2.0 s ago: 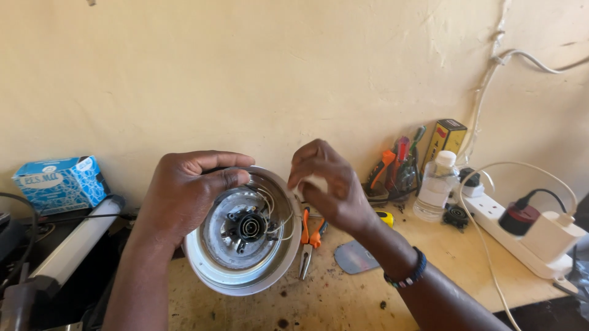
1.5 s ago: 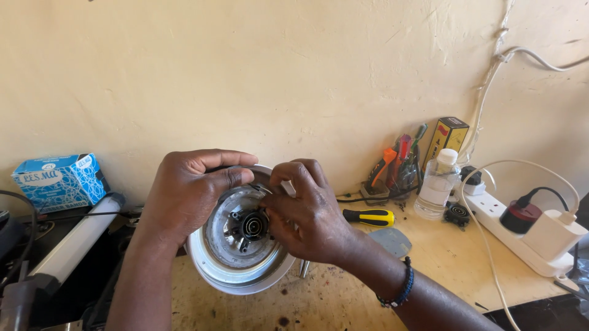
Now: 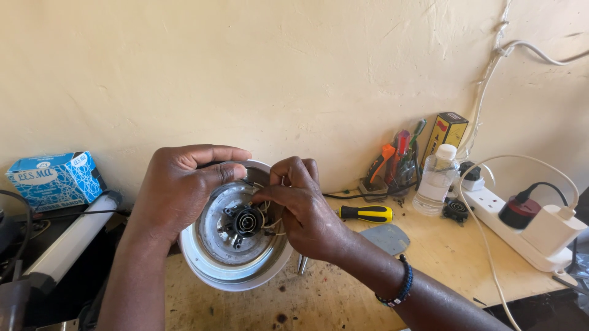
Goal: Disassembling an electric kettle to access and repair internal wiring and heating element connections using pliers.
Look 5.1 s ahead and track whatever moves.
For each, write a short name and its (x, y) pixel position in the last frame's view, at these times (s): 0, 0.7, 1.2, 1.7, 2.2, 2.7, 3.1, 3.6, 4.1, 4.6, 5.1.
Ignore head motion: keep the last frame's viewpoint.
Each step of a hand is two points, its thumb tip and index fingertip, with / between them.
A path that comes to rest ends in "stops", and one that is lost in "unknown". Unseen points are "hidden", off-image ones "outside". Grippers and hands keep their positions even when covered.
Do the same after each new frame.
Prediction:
right hand: (292, 206)/(252, 200) (278, 198)/(255, 199) (295, 210)/(247, 200) (274, 207)/(256, 199) (289, 209)/(240, 197) (285, 211)/(254, 200) (285, 209)/(247, 195) (294, 213)/(252, 201) (283, 203)/(255, 198) (294, 207)/(249, 197) (291, 207)/(252, 202)

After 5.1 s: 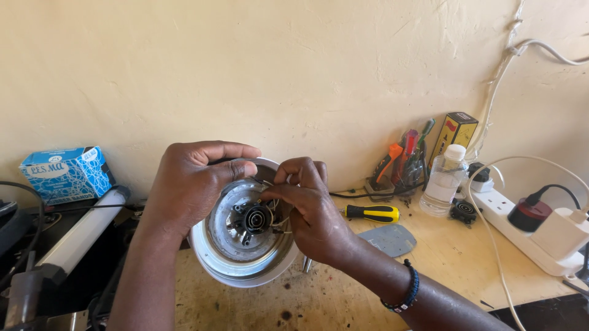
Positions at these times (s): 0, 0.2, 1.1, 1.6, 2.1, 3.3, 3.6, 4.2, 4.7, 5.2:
right hand: (298, 205)/(259, 198) (305, 208)/(251, 196) (288, 199)/(261, 198) (287, 199)/(260, 197) (302, 205)/(254, 192) (282, 196)/(259, 194) (270, 197)/(261, 194) (271, 197)/(262, 195) (269, 193)/(265, 197) (272, 197)/(263, 200)

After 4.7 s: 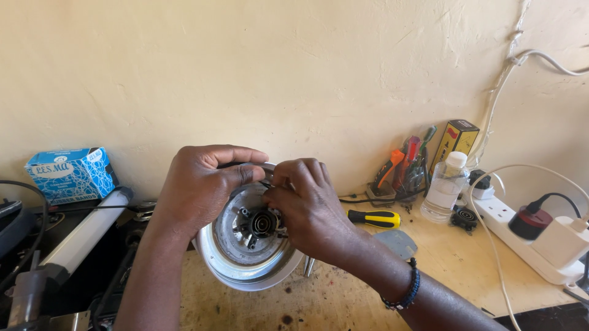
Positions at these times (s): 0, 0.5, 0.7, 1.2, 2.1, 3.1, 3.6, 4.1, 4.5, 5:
right hand: (274, 195)/(271, 199) (277, 200)/(268, 203) (274, 200)/(267, 201) (289, 196)/(269, 198) (275, 198)/(265, 194) (277, 201)/(263, 201) (272, 198)/(269, 197) stops

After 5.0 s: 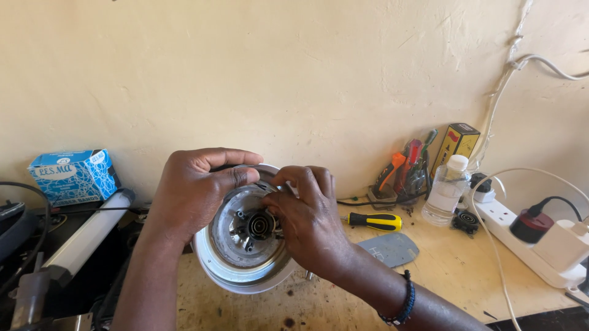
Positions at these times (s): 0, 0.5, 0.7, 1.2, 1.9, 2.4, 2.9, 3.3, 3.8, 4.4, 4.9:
right hand: (272, 200)/(266, 199) (282, 203)/(270, 205) (276, 200)/(273, 202) (286, 203)/(269, 199) (282, 207)/(261, 201) (278, 205)/(261, 205) (283, 207)/(264, 206) (284, 206)/(271, 204) (283, 202)/(272, 203) (291, 210)/(263, 200) (288, 203)/(267, 200)

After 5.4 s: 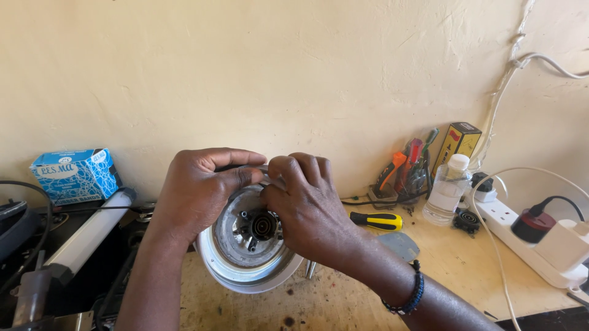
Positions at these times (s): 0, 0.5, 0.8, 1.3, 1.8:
right hand: (285, 208)/(272, 197) (282, 200)/(276, 196) (290, 198)/(271, 199) (277, 202)/(265, 203) (270, 200)/(264, 200)

